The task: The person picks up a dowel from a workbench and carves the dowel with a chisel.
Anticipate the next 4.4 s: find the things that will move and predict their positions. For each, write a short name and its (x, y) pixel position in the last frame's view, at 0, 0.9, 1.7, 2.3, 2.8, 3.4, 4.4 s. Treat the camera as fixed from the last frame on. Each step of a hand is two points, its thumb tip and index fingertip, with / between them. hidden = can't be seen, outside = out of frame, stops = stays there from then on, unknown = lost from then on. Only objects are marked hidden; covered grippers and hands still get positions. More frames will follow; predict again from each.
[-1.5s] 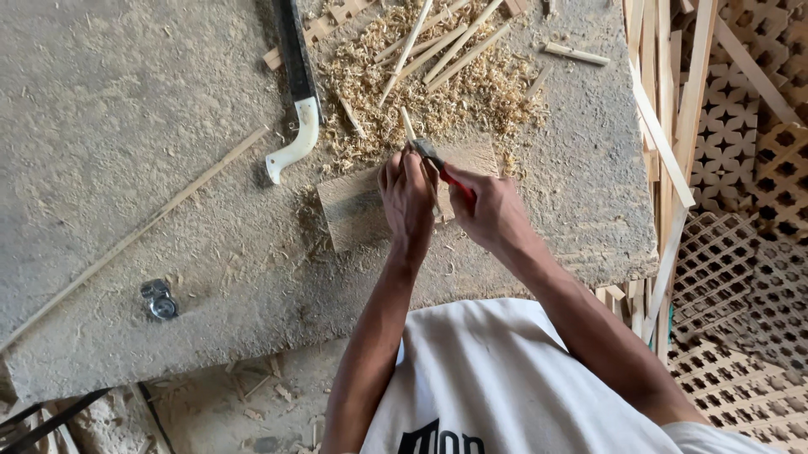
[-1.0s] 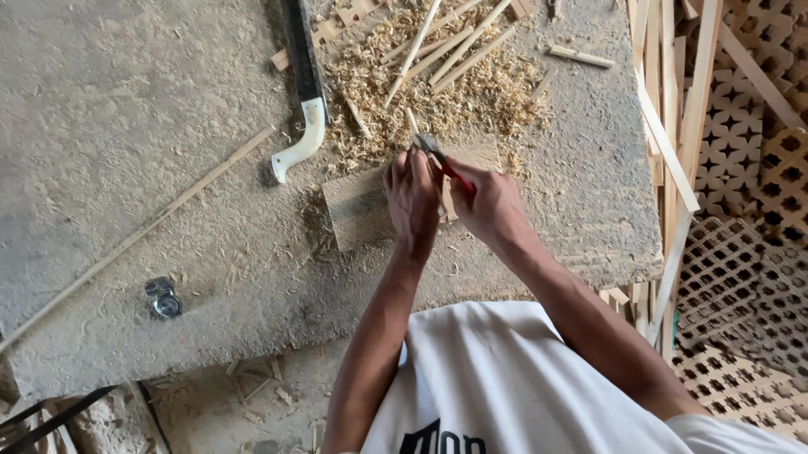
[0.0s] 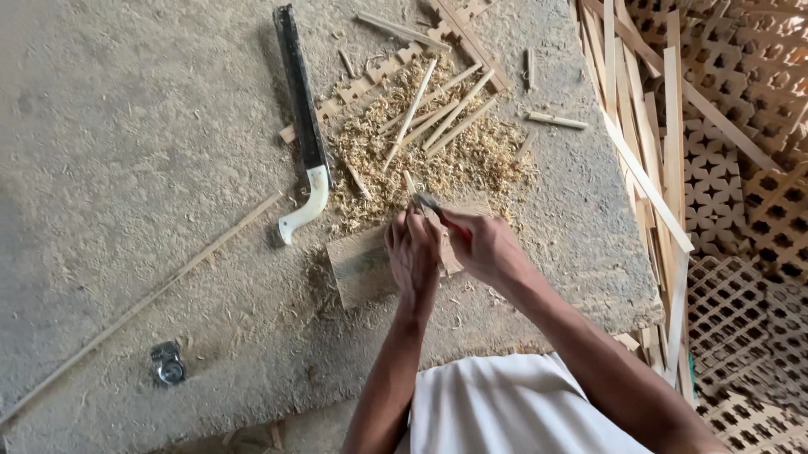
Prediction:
red-handled chisel: (444, 219) (444, 224) (440, 224) (439, 223) (434, 211) (447, 231) (429, 210)
right hand: (453, 233)/(435, 212) (455, 245)/(438, 222) (450, 246)/(435, 222) (450, 241)/(437, 220) (439, 231)/(429, 210) (459, 248)/(443, 230) (436, 232)/(425, 209)

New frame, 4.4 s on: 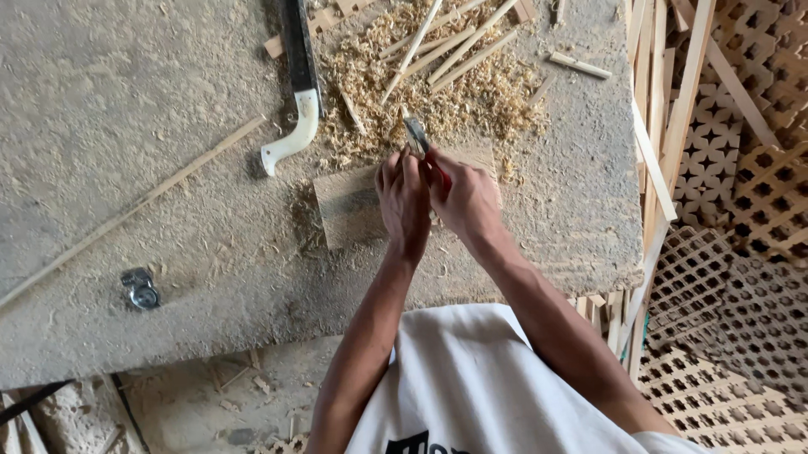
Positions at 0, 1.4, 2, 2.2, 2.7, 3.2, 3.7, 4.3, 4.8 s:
red-handled chisel: (429, 154) (440, 176) (447, 179) (447, 184) (440, 177) (443, 182) (435, 164) (439, 176) (432, 150)
left hand: (421, 159)/(418, 169) (433, 171)/(418, 162) (434, 172)/(419, 158) (425, 170)/(417, 162) stops
right hand: (434, 179)/(425, 151) (452, 200)/(437, 175) (459, 201)/(445, 176) (458, 204)/(444, 180) (452, 200)/(445, 179) (456, 200)/(447, 178) (436, 182)/(427, 155) (448, 202)/(436, 177) (431, 170)/(420, 149)

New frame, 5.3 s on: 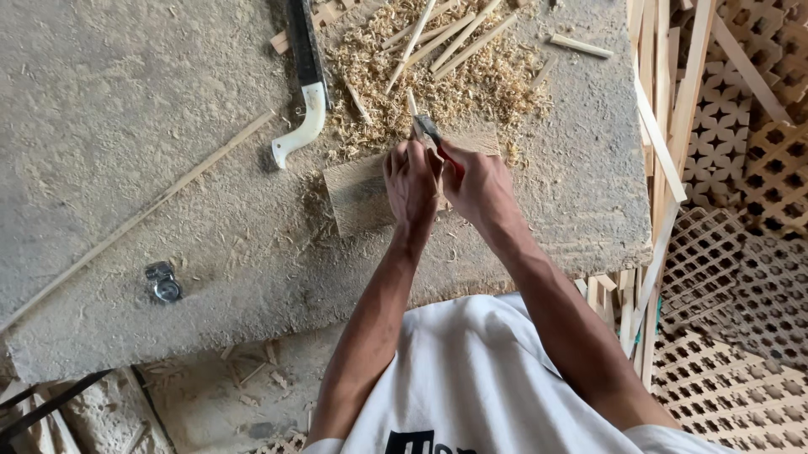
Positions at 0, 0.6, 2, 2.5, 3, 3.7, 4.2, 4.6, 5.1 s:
red-handled chisel: (441, 149) (440, 147) (455, 153) (448, 144) (444, 141) (454, 162) (468, 167) (466, 167) (462, 161)
left hand: (429, 149)/(423, 161) (432, 153)/(427, 163) (429, 151)/(423, 157) (430, 151)/(427, 159) (434, 153)/(429, 159) (438, 154)/(429, 145) (449, 156)/(435, 149) (437, 154)/(431, 148) (437, 155)/(431, 155)
right hand: (449, 171)/(436, 146) (443, 160)/(432, 140) (462, 178)/(448, 155) (455, 169)/(442, 142) (447, 162)/(433, 142) (459, 181)/(458, 156) (473, 187)/(463, 162) (475, 186)/(466, 164) (468, 182)/(461, 158)

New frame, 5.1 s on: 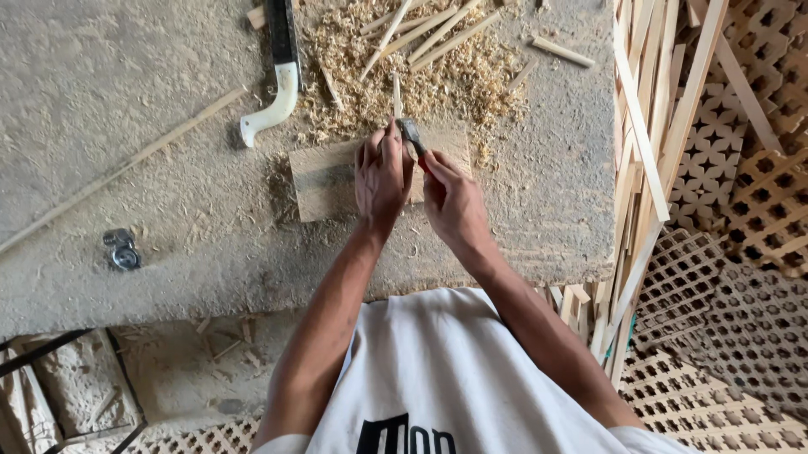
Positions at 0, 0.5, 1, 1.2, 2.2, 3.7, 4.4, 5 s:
red-handled chisel: (423, 158) (416, 128) (419, 143) (415, 139) (413, 150) (415, 147) (410, 129) (418, 143)
right hand: (427, 179)/(423, 155) (423, 151)/(415, 129) (424, 167)/(415, 147) (423, 164)/(413, 144) (418, 172)/(405, 147) (424, 175)/(411, 153) (413, 157)/(405, 128) (425, 167)/(415, 142)

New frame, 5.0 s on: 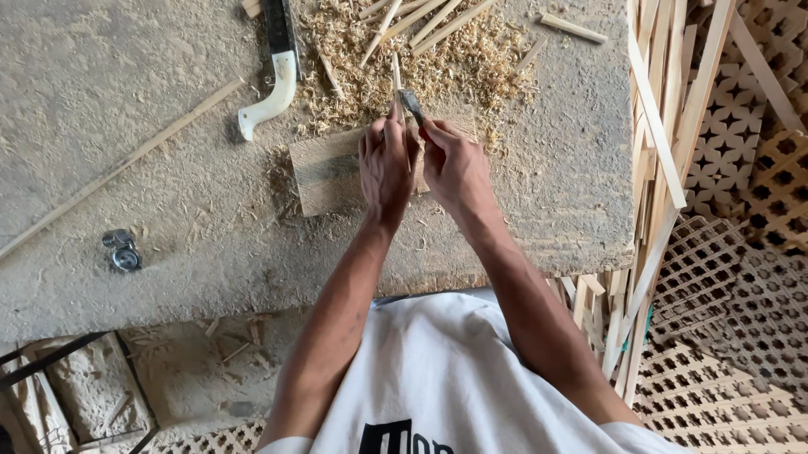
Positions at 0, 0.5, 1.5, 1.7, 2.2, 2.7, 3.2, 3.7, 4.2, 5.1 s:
red-handled chisel: (423, 127) (410, 103) (417, 126) (414, 117) (407, 95) (409, 108) (404, 74) (409, 110) (405, 96) (466, 171)
left hand: (407, 133)/(400, 140) (413, 141)/(402, 143) (401, 135)/(399, 143) (403, 132)/(400, 140) (414, 137)/(407, 133) (415, 137)/(406, 131) (413, 133)/(403, 123) (402, 132)/(396, 148) (405, 134)/(396, 148) (411, 140)/(402, 132)
right hand: (431, 153)/(419, 127) (413, 135)/(406, 106) (424, 156)/(410, 128) (419, 147)/(408, 120) (415, 119)/(408, 94) (416, 127)/(407, 111) (410, 93)/(403, 80) (420, 134)/(407, 113) (411, 128)/(403, 101) (476, 205)/(476, 171)

